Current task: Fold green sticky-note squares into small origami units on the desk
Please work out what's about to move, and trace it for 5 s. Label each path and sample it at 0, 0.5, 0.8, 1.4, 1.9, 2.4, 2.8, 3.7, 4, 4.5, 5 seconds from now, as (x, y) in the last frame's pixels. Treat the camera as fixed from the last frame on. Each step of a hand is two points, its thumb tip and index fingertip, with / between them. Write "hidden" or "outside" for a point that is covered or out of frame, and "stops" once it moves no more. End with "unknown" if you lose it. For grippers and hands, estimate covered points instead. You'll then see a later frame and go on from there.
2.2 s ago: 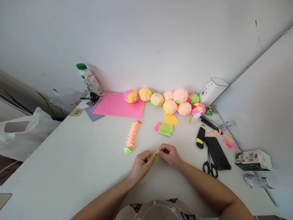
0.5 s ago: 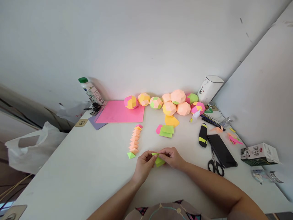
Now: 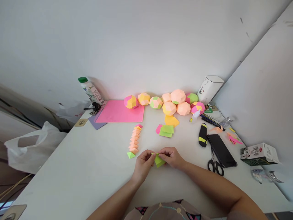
folded green sticky note: (158, 160) (159, 161) (160, 161) (162, 161) (160, 161) (158, 160) (157, 156) (157, 155) (156, 155) (157, 157) (158, 159)
left hand: (156, 153)/(155, 156) (158, 155)/(157, 154) (158, 156)/(157, 158) (156, 156)/(156, 156) (155, 157)/(155, 160) (156, 155)/(155, 157) (151, 150)/(150, 151) (154, 155)/(155, 150) (157, 157)/(157, 148) (158, 156)/(159, 151) (158, 157)/(161, 154)
right hand: (159, 155)/(157, 157) (159, 155)/(158, 157) (159, 156)/(158, 158) (162, 156)/(162, 158) (162, 155)/(164, 156) (159, 155)/(159, 158) (161, 152)/(157, 151) (158, 156)/(158, 152) (159, 156)/(162, 157) (160, 155)/(162, 155) (160, 154)/(160, 153)

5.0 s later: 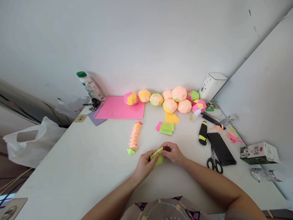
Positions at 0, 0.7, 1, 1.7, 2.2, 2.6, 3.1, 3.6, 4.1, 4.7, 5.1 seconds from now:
left hand: (158, 154)/(161, 151) (159, 155)/(163, 153) (160, 155)/(163, 158) (159, 155)/(162, 156) (160, 155)/(162, 158) (158, 152)/(158, 155) (158, 153)/(157, 157) (157, 153)/(157, 156) (154, 151)/(154, 152) (157, 155)/(157, 158) (155, 153)/(153, 156)
right hand: (160, 152)/(160, 151) (161, 151)/(160, 151) (161, 151)/(162, 151) (161, 150)/(163, 151) (163, 147)/(161, 149) (160, 151)/(160, 151) (159, 152)/(160, 154) (159, 153)/(160, 155) (160, 151)/(161, 154) (160, 156)/(161, 157) (165, 146)/(167, 149)

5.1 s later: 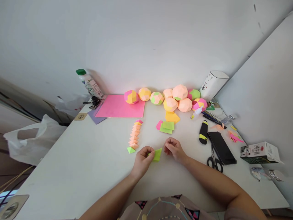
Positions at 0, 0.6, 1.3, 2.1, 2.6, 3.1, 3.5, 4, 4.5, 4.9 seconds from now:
left hand: (155, 152)/(154, 154) (152, 148)/(152, 152) (152, 147)/(153, 152) (157, 151)/(152, 153) (154, 149)/(149, 148) (157, 154)/(158, 145) (158, 154)/(159, 144) (159, 154)/(160, 147) (160, 154)/(163, 151) (160, 153)/(162, 157)
right hand: (165, 145)/(167, 147) (163, 145)/(165, 148) (159, 152)/(161, 153) (162, 146)/(164, 147) (160, 151)/(162, 151) (159, 151)/(161, 153) (160, 150)/(161, 152) (160, 150)/(163, 151) (160, 150)/(163, 152) (160, 150)/(160, 149)

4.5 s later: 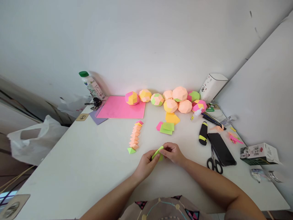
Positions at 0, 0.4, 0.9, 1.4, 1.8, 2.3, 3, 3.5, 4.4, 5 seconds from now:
left hand: (160, 154)/(163, 152) (160, 154)/(162, 158) (159, 153)/(162, 151) (159, 154)/(162, 151) (160, 154)/(163, 152) (159, 152)/(161, 153) (158, 152)/(159, 156) (158, 152)/(159, 155) (157, 153)/(156, 156) (154, 153)/(153, 155)

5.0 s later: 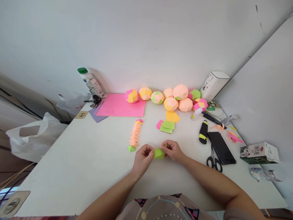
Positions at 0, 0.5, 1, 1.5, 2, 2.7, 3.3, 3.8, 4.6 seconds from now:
left hand: (154, 151)/(153, 153) (158, 153)/(156, 156) (155, 152)/(153, 155) (155, 151)/(153, 154) (156, 150)/(155, 154) (158, 153)/(157, 147) (157, 154)/(162, 147) (157, 152)/(158, 145) (158, 152)/(161, 148)
right hand: (161, 147)/(161, 148) (160, 154)/(160, 155) (163, 143)/(165, 145) (160, 147)/(162, 148) (160, 150)/(161, 150) (159, 152)/(163, 153) (159, 153)/(164, 153) (160, 151)/(162, 152) (160, 150)/(161, 149)

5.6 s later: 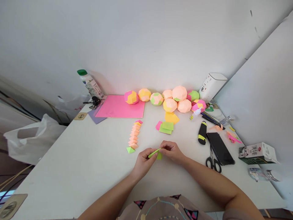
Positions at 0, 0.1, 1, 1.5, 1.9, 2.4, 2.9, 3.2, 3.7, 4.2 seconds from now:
left hand: (158, 153)/(161, 152) (158, 153)/(161, 152) (157, 153)/(160, 152) (157, 153)/(160, 153) (157, 153)/(160, 153) (157, 153)/(159, 156) (158, 152)/(159, 152) (158, 152)/(158, 151) (157, 151)/(155, 148) (157, 151)/(156, 151)

